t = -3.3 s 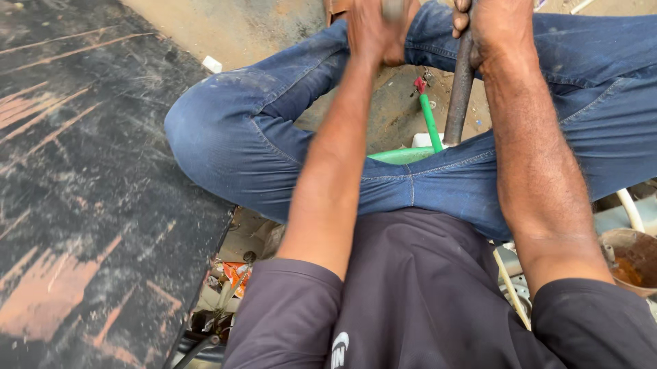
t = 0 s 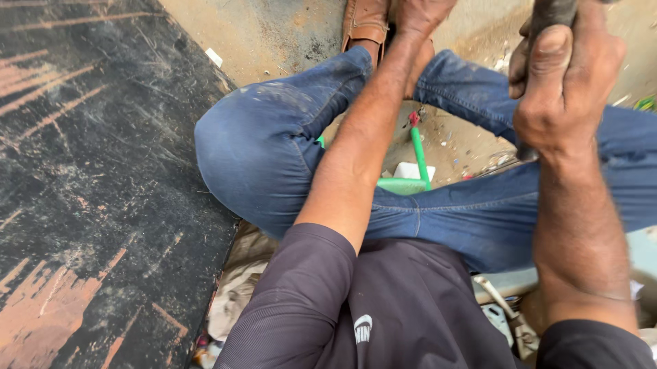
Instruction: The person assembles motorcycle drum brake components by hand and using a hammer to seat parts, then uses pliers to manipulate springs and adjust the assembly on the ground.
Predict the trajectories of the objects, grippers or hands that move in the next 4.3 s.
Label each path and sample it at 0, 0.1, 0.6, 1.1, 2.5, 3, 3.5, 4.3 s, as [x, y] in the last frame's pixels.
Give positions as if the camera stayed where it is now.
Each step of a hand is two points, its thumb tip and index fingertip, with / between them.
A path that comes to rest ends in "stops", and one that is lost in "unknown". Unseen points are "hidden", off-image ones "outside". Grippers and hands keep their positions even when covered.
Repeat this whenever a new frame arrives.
heavy hammer with dark metal handle: [549, 26] outside outside outside outside [591, 7] [535, 5] [589, 84]
blue metal rod with rounded head: hidden hidden outside outside hidden hidden hidden [528, 0]
left hand: outside outside outside/[454, 1] outside unknown
right hand: [541, 33]/[521, 32] outside/[497, 8] [596, 1]/[603, 3] [603, 9]/outside [592, 1]/[602, 16] [566, 19]/[585, 31] [518, 10]/[539, 11] outside

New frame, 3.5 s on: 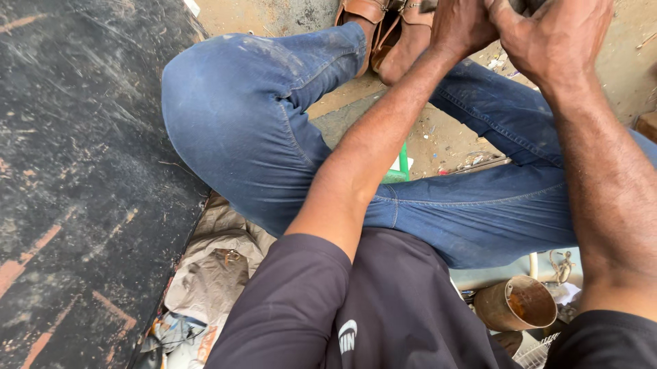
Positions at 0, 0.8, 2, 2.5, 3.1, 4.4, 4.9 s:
heavy hammer with dark metal handle: [526, 6] [566, 90] [565, 121] [547, 109] [562, 88] hidden hidden
left hand: [506, 11]/[491, 3] [500, 2]/outside outside outside outside outside outside
right hand: [508, 9]/[529, 13] outside [574, 94]/[567, 74] [553, 94]/[518, 94] [625, 50]/[584, 48] [591, 30]/[600, 23] [578, 35]/[588, 28]

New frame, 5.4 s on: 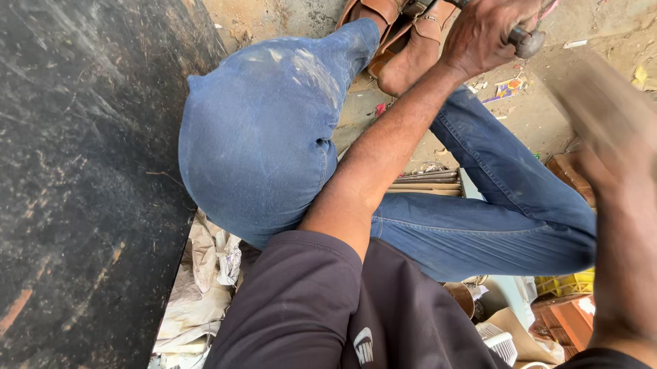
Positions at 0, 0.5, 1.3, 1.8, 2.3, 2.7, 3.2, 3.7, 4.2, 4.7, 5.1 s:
heavy hammer with dark metal handle: [606, 118] [604, 83] [623, 111] [632, 147] [604, 164] [600, 140] [588, 78] [623, 117] outside [641, 177] [635, 183]
blue metal rod with rounded head: [508, 29] [514, 36] [513, 39] [514, 38] [513, 44] [520, 40] [511, 26] [511, 33] [507, 24] [505, 25] [502, 27]
left hand: [542, 31]/[517, 28] [531, 42]/[523, 24] [520, 45]/[533, 18] [508, 48]/[502, 28] [512, 52]/[503, 35] [533, 51]/[530, 29] [544, 38]/[542, 16] [540, 33]/[538, 20] [531, 24]/[528, 14] [528, 29]/[515, 18] [525, 25]/[501, 18]
right hand: [588, 98]/[594, 94] [585, 98]/[591, 97] [590, 121]/[598, 121] [581, 132]/[591, 131] [576, 120]/[588, 119] [571, 132]/[586, 130] [589, 117]/[603, 133] [582, 147]/[599, 156] [592, 135]/[612, 139] [573, 128]/[594, 123] [563, 128]/[575, 117]

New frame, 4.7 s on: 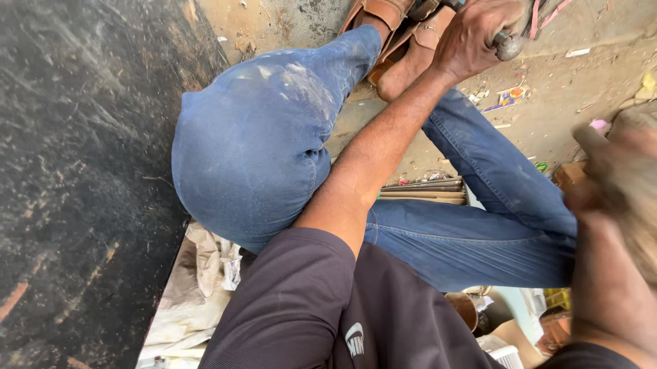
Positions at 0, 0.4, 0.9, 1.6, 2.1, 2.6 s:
heavy hammer with dark metal handle: [624, 184] [618, 191] [537, 97] [626, 177] [625, 209] [640, 167]
blue metal rod with rounded head: [496, 36] [492, 38] [493, 41] [487, 38] [504, 27] [514, 13]
left hand: [517, 40]/[505, 29] [514, 36]/[492, 29] [501, 42]/[498, 26] [514, 45]/[509, 8] [524, 32]/outside [522, 16]/outside
right hand: [560, 136]/[580, 132] [551, 136]/[562, 125] [536, 118]/[551, 110] [563, 161]/[577, 157] [558, 135]/[567, 137] [572, 123]/[587, 127]

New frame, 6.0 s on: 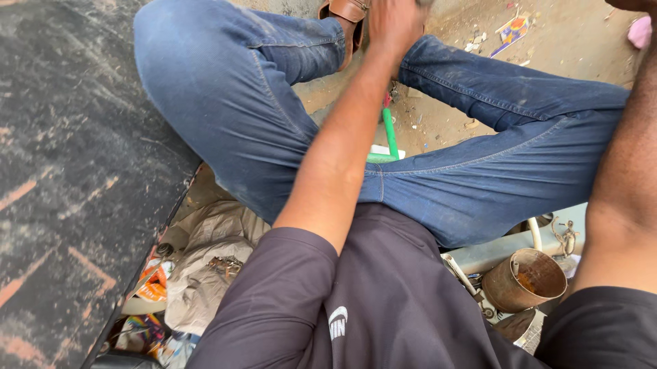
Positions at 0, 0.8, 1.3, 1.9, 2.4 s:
blue metal rod with rounded head: hidden [425, 11] [440, 15] outside outside
right hand: [569, 34]/[575, 34] [547, 47]/[553, 46] [542, 80]/[547, 77] outside [446, 4]/outside

